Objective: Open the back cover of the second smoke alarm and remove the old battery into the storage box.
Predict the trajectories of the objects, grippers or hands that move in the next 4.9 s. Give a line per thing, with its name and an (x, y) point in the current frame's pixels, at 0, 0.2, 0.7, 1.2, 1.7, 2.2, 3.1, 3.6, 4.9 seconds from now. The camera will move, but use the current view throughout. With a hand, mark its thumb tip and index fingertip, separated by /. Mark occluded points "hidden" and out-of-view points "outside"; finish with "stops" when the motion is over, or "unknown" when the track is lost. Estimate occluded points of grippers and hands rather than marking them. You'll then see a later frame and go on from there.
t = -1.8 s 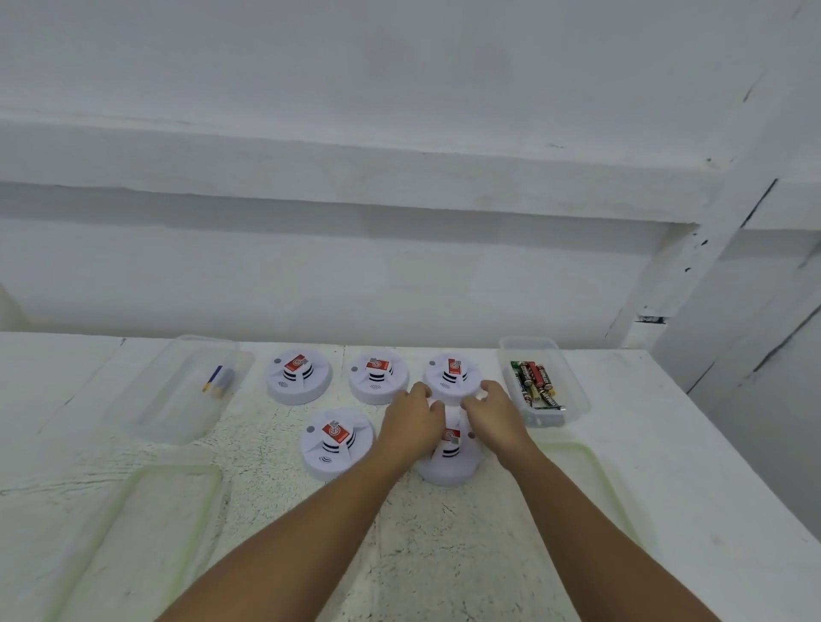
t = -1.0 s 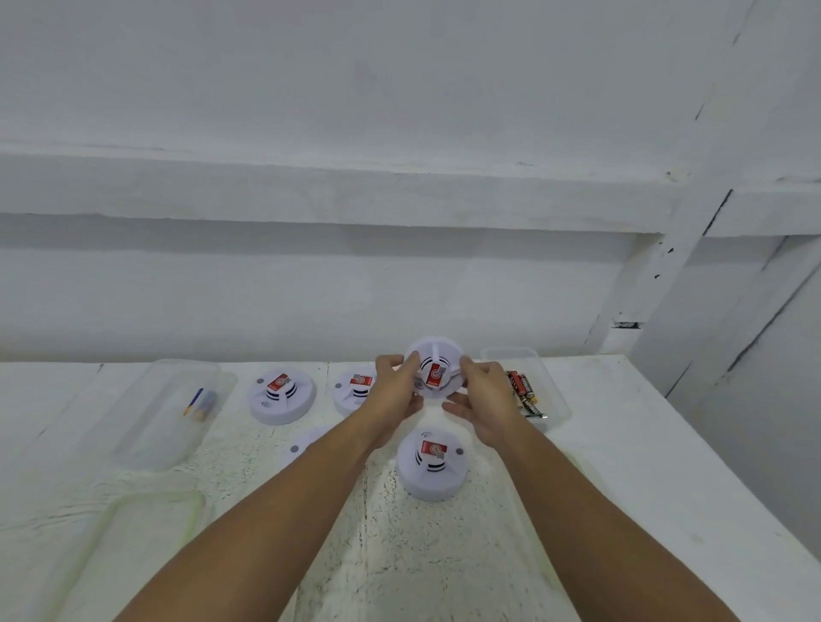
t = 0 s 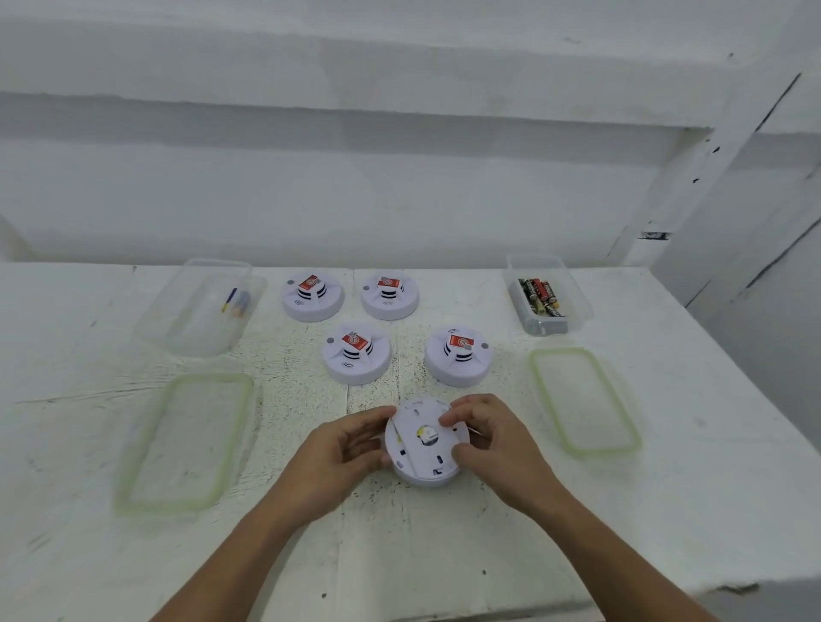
white plastic back cover plate: (426, 437) (425, 439) (422, 442) (419, 442) (421, 442) (422, 442) (489, 425) hidden (507, 432)
left hand: (388, 462)/(397, 413) (410, 491)/(403, 404) (416, 498)/(405, 398) (429, 507)/(415, 400) (428, 502)/(415, 399) (428, 502)/(412, 402) (429, 499)/(406, 401) (427, 497)/(407, 400) (422, 445)/(414, 417)
right hand: (457, 453)/(440, 425) (444, 454)/(432, 422) (429, 471)/(427, 453) (417, 454)/(408, 416) (427, 452)/(401, 408) (422, 461)/(428, 446) (482, 446)/(496, 427) (465, 401)/(457, 401) (438, 414)/(436, 411)

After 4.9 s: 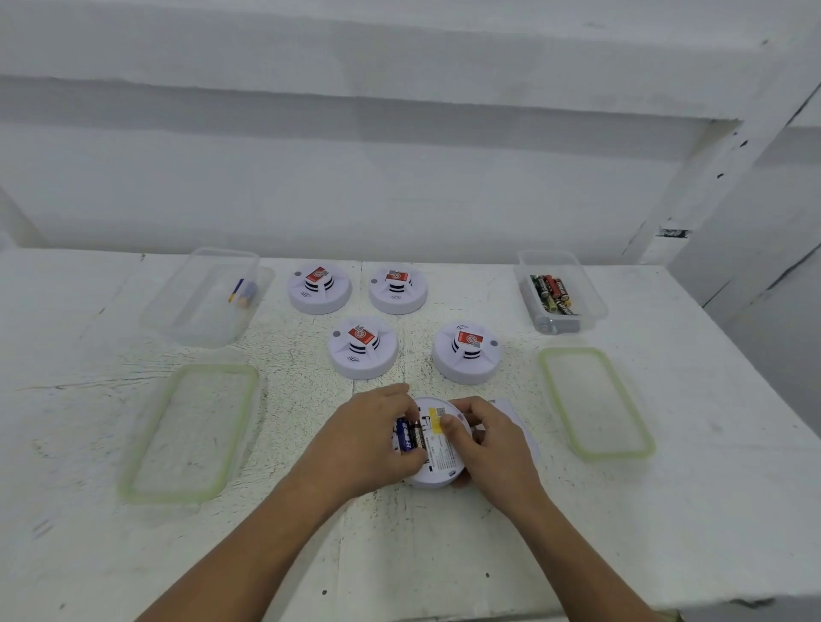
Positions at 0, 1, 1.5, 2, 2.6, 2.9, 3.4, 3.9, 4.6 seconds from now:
white round smoke alarm: (431, 442) (435, 441) (435, 443) (435, 442) (423, 437) (419, 435) (406, 433) (340, 427) (333, 427)
black AA battery: (418, 435) hidden hidden (418, 425) (192, 242) (223, 287) (219, 288) stops
blue and yellow AA battery: (404, 435) hidden hidden (407, 437) (396, 436) (393, 433) (379, 430) (308, 426) hidden
left hand: (428, 443)/(420, 414) (442, 424)/(421, 424) (416, 408)/(417, 416) (426, 424)/(419, 420) (209, 241)/(202, 237) (230, 277)/(224, 276) (215, 272)/(234, 276) (305, 387)/(307, 379) (312, 436)/(300, 416)
right hand: (445, 412)/(443, 409) (446, 412)/(440, 409) (447, 413)/(438, 405) (448, 411)/(437, 406) (438, 413)/(434, 404) (434, 413)/(431, 403) (422, 410)/(418, 401) (358, 401)/(355, 405) (347, 399)/(347, 402)

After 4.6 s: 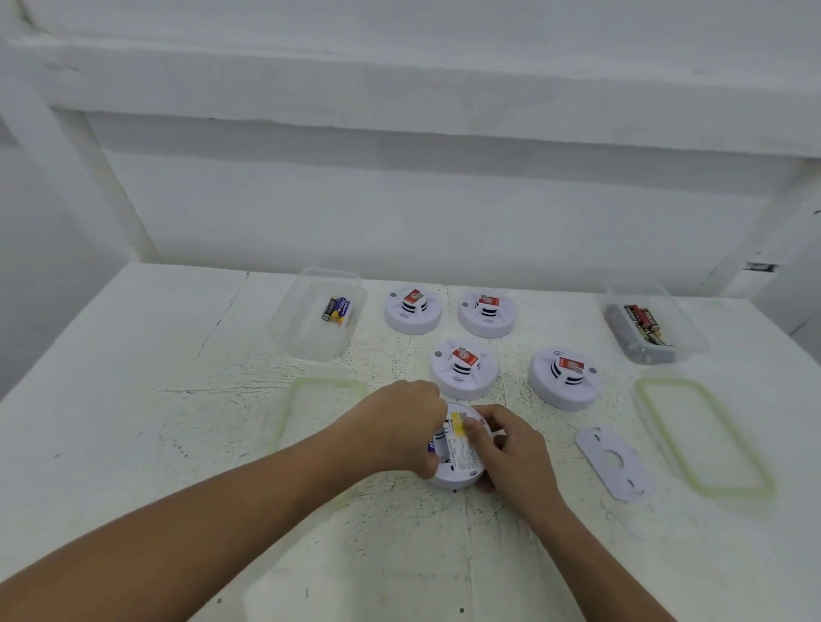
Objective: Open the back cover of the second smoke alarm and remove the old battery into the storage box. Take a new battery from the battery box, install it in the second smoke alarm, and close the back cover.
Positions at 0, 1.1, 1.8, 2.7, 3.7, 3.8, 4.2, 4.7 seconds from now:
white round smoke alarm: (453, 445) (451, 444) (450, 444) (450, 440) (532, 446) (538, 444) (553, 431) (559, 427)
blue and yellow AA battery: hidden hidden (321, 281) (341, 305) (334, 307) stops
left hand: (439, 453)/(426, 432) (432, 454)/(442, 453) (339, 283)/(329, 287) (324, 297)/(329, 304) (544, 488)/(511, 409) (550, 485)/(515, 409) (566, 476)/(526, 394) (581, 480)/(534, 398)
right hand: (467, 418)/(464, 421) (468, 418)/(462, 418) (469, 421)/(460, 417) (470, 418)/(459, 408) (549, 419)/(541, 415) (554, 416)/(550, 418) (644, 316)/(633, 319) (642, 304)/(631, 317)

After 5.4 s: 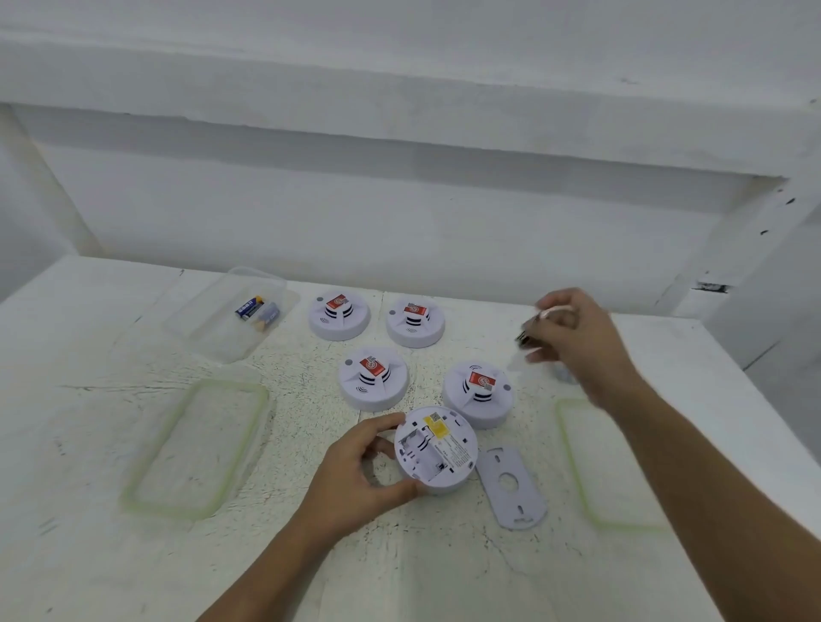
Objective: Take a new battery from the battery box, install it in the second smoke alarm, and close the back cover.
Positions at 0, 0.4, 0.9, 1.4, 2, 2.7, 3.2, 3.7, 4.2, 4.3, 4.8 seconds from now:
black and red AA battery: (529, 333) (438, 450) (425, 467) (417, 463) stops
black and red AA battery: hidden hidden hidden hidden hidden hidden hidden hidden (580, 292) (546, 304) (427, 437)
left hand: (424, 488)/(409, 420) (428, 489)/(411, 418) (423, 490)/(413, 416) (423, 487)/(412, 416) (424, 487)/(413, 415) (425, 492)/(415, 411) (438, 496)/(419, 411) stops
right hand: (530, 326)/(537, 308) (431, 459)/(428, 453) (435, 480)/(418, 460) (434, 473)/(420, 459) (430, 477)/(415, 457) (435, 466)/(416, 459) (516, 315)/(507, 325) (587, 335)/(578, 339) (571, 304)/(571, 291) (539, 309)/(544, 295) (421, 444)/(423, 426)

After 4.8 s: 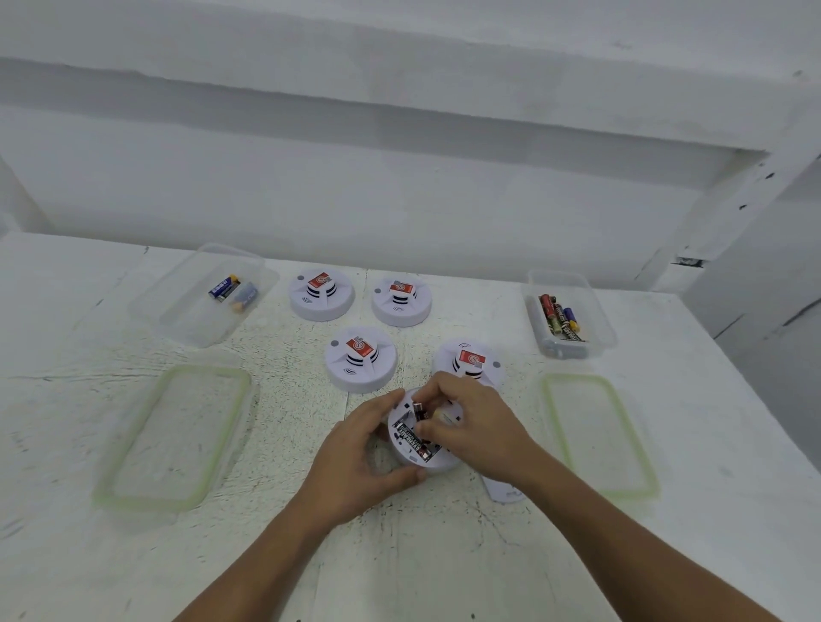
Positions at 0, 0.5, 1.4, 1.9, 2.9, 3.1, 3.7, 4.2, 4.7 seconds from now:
white plastic back cover plate: (502, 483) (502, 483) (502, 483) (502, 483) (493, 451) (496, 456) (448, 435) (428, 437) (425, 437)
black and red AA battery: (421, 417) (419, 426) (419, 436) (420, 435) (422, 439) (422, 441) hidden hidden hidden
left hand: (430, 478)/(409, 394) (446, 478)/(416, 394) (443, 473)/(409, 390) (442, 476)/(406, 389) (437, 492)/(412, 398) (440, 491)/(413, 394) (429, 501)/(415, 396) stops
right hand: (415, 424)/(416, 406) (411, 430)/(408, 413) (407, 423)/(408, 417) (408, 421)/(420, 412) (475, 458)/(496, 462) (488, 472)/(508, 483) (456, 457)/(449, 442) (445, 450)/(437, 443) (432, 453)/(405, 408)

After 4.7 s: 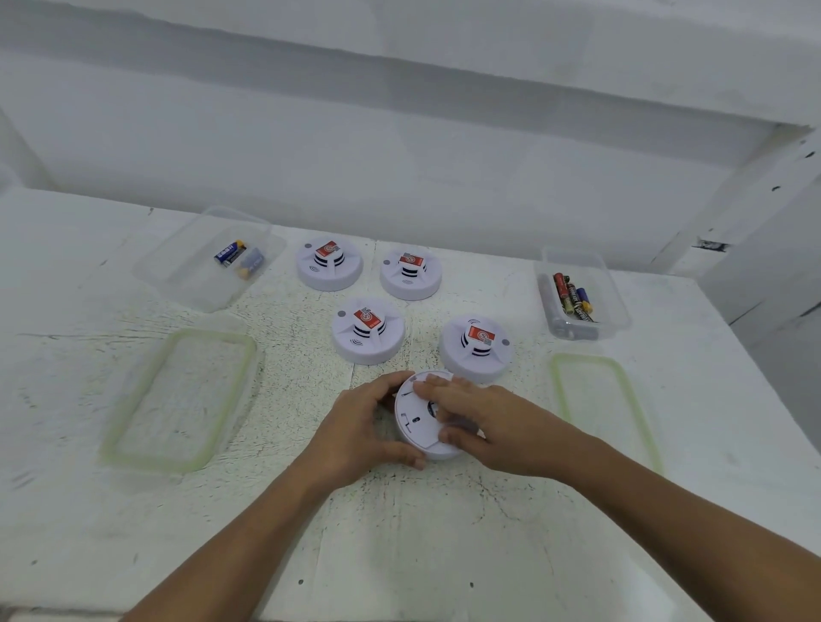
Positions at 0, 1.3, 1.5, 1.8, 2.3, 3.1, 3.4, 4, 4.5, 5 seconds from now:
white round smoke alarm: (434, 414) (442, 410) (448, 390) (435, 400) stops
white plastic back cover plate: (434, 410) (444, 395) hidden hidden hidden hidden hidden hidden hidden hidden
left hand: (429, 471)/(425, 376) (436, 416)/(424, 382) (413, 391)/(425, 379) (404, 410)/(417, 383) stops
right hand: (438, 427)/(412, 382) (463, 434)/(449, 393) (474, 396)/(468, 375) (463, 390)/(447, 377) (463, 393)/(447, 377) (466, 394)/(449, 383) stops

